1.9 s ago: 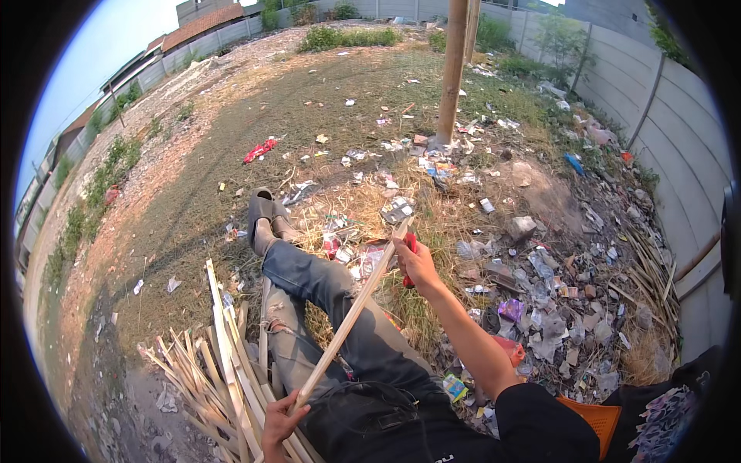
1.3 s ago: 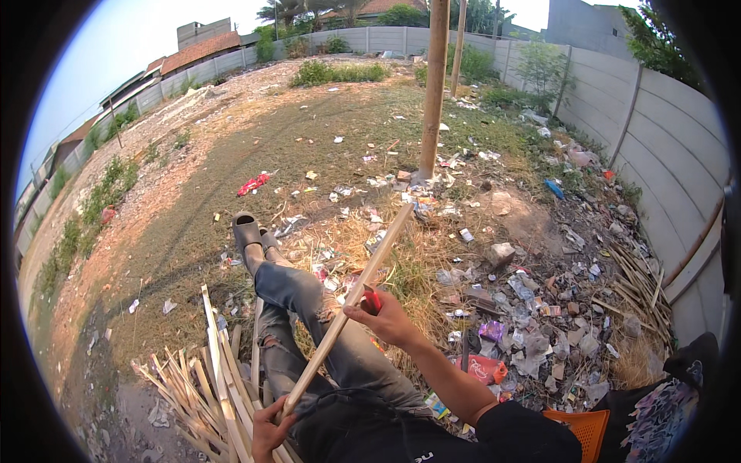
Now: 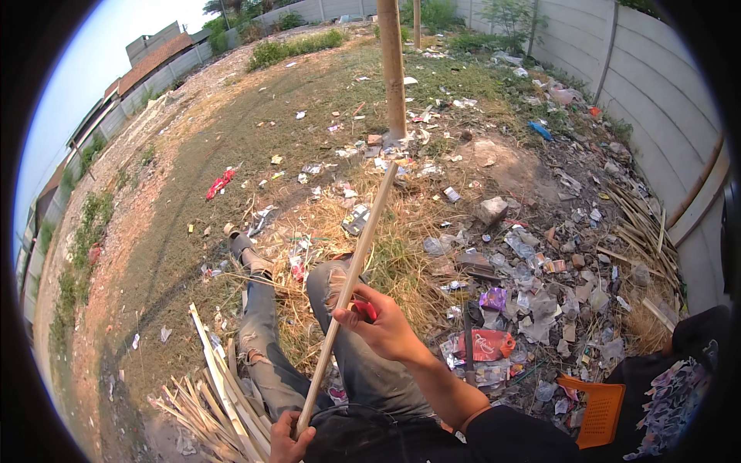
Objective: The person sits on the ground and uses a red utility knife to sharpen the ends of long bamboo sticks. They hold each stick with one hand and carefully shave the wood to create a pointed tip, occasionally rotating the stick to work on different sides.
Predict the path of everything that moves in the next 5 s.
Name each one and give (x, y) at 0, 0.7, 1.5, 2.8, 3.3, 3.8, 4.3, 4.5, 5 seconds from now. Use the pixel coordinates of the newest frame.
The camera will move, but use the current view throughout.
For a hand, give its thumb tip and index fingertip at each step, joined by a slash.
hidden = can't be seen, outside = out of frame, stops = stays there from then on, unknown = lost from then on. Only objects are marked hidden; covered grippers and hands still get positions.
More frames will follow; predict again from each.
long split bamboo stick: (343, 307) (327, 304) (283, 298) (290, 318) (277, 348) (264, 352) (275, 342) (266, 345) (271, 323)
red utility knife: (365, 310) (358, 326) (306, 283) (312, 260) (285, 327) (265, 304) (285, 202) (275, 244) (277, 282)
left hand: (314, 427)/(303, 415) (306, 441)/(290, 420) (288, 423)/(274, 395) (290, 393)/(288, 359) (287, 384)/(278, 348) (278, 372)/(263, 337) (285, 392)/(271, 355) (277, 384)/(266, 349) (285, 382)/(288, 361)
right hand: (334, 313)/(336, 306) (333, 330)/(327, 316) (275, 289)/(276, 279) (295, 253)/(297, 254) (280, 337)/(295, 331) (262, 311)/(279, 303) (269, 208)/(291, 213) (257, 255)/(269, 253) (263, 292)/(273, 283)

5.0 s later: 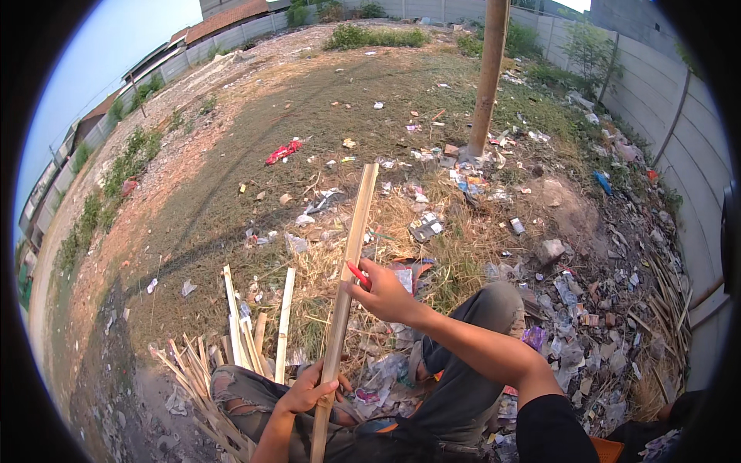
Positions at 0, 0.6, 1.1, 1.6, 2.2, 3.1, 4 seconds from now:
long split bamboo stick: (340, 318) (328, 349) (328, 349) (328, 349) (361, 326) (326, 348) (357, 365)
red utility knife: (360, 277) (340, 330) (341, 326) (342, 327) (398, 242) (344, 321) (459, 193)
left hand: (338, 382)/(343, 360) (333, 373)/(331, 360) (337, 370)/(336, 363) (339, 371)/(338, 365) (345, 392)/(355, 373) (316, 359)/(334, 342) (342, 389)/(357, 383)
right hand: (343, 284)/(353, 276) (328, 341)/(341, 330) (329, 341)/(344, 332) (329, 341)/(345, 331) (381, 246)/(384, 245) (341, 328)/(357, 319) (453, 188)/(457, 205)

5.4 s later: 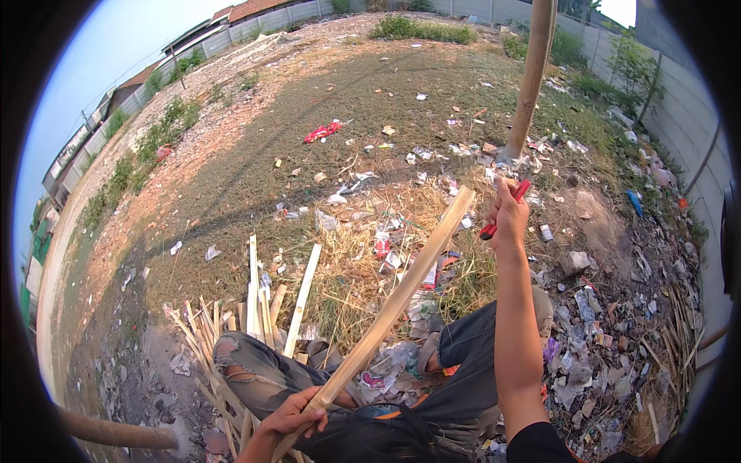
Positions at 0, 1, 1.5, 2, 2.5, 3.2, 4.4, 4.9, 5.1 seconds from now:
long split bamboo stick: (375, 336) (347, 317) (369, 360) (392, 340) (418, 366) (427, 364) (437, 364) stops
red utility knife: (506, 208) (353, 319) (476, 203) (523, 260) (514, 333) (473, 352) (459, 368) (463, 370) (476, 374)
left hand: (323, 410)/(331, 397) (347, 338)/(354, 319) (344, 405)/(355, 383) (359, 400)/(354, 362) (376, 402)/(386, 370) (392, 395)/(405, 360) (430, 379)/(424, 361) stops
right hand: (499, 176)/(498, 185) (348, 326)/(365, 322) (470, 194)/(471, 217) (526, 259)/(505, 274) (516, 333)/(508, 351) (474, 351)/(472, 364) (458, 368)/(460, 379) stops

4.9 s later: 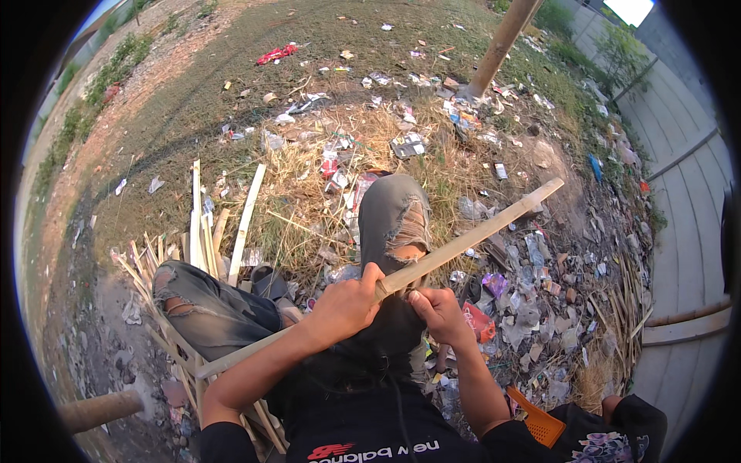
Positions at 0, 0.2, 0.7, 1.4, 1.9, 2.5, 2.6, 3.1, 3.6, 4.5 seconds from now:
red utility knife: (415, 294) (430, 299) (422, 303) (466, 272) (430, 263) (418, 276) (414, 277) (430, 286) (431, 287) (425, 262)
left hand: (378, 303)/(375, 279) (383, 304)/(377, 277) (362, 320)/(376, 285) (370, 305)/(350, 301) (369, 302)/(347, 299) (382, 298)/(361, 298) (384, 299)/(363, 298) (386, 295)/(369, 292) (388, 294)/(371, 290) (390, 293)/(370, 279)
right hand: (413, 295)/(418, 310) (408, 295)/(414, 305) (397, 297)/(406, 305) (455, 265)/(457, 276) (431, 263)/(428, 278) (419, 273)/(418, 292) (418, 273)/(415, 294) (432, 270)/(426, 298) (406, 287)/(420, 300) (426, 259)/(420, 270)

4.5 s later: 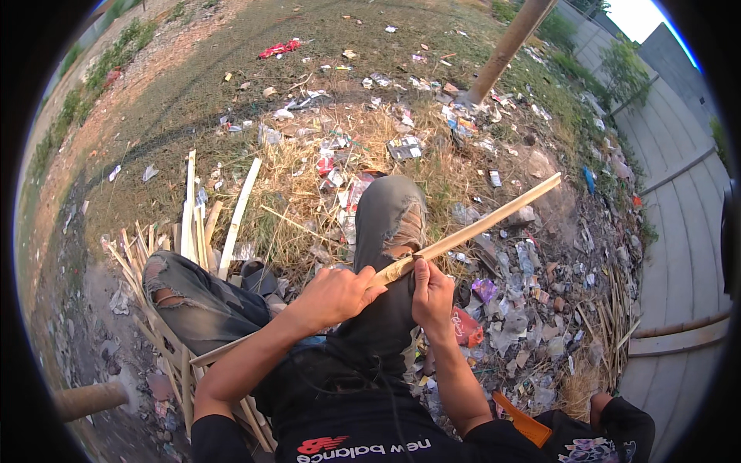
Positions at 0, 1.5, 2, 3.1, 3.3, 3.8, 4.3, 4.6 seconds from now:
long split bamboo stick: (383, 277) (387, 276) (384, 275) (373, 282) (368, 283) (356, 305) (374, 290) (370, 287)
red utility knife: (419, 263) (421, 269) (445, 272) (396, 280) (392, 282) (411, 273) (396, 289) (393, 284)
left hand: (384, 292)/(364, 278) (387, 291)/(366, 281) (386, 290)/(368, 279) (375, 296)/(356, 285) (371, 298)/(350, 289) (346, 328)/(324, 319) (377, 303)/(358, 295) (373, 303)/(351, 296)
right hand: (420, 260)/(413, 270) (398, 266)/(411, 280) (452, 266)/(441, 279) (389, 284)/(400, 289) (383, 285)/(398, 290) (402, 280)/(411, 291) (388, 291)/(404, 300) (391, 284)/(407, 291)

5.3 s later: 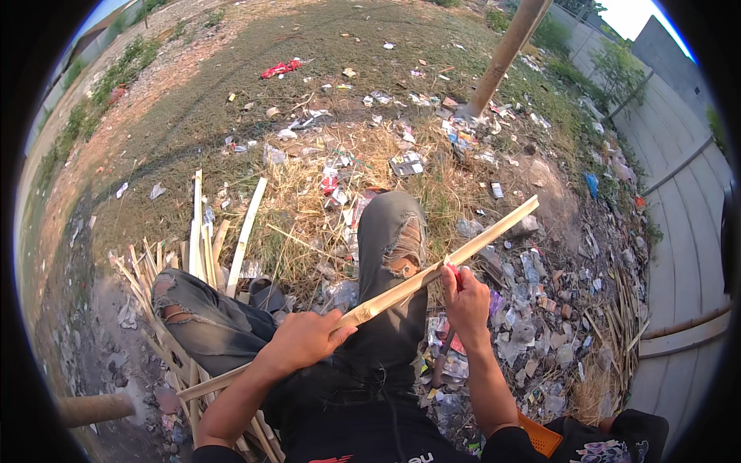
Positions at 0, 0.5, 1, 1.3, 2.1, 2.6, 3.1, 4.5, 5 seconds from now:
long split bamboo stick: (365, 313) (367, 310) (354, 313) (351, 315) (352, 307) (352, 307) (346, 307) (331, 313) (319, 315)
red utility knife: (450, 271) (409, 304) (441, 282) (426, 298) (427, 281) (422, 279) (480, 244) (480, 248) (484, 236)
left hand: (353, 331)/(333, 324) (354, 330)/(331, 324) (322, 340)/(303, 333) (317, 342)/(297, 334) (313, 339)/(295, 332) (311, 336)/(293, 331) (299, 339)/(283, 331) (265, 350)/(252, 346) (257, 352)/(241, 346)
right hand: (440, 268)/(451, 284) (398, 307)/(418, 316) (432, 287)/(446, 299) (412, 302)/(435, 309) (420, 285)/(429, 298) (423, 280)/(438, 287) (476, 245)/(483, 261) (493, 241)/(494, 263) (480, 239)/(487, 256)

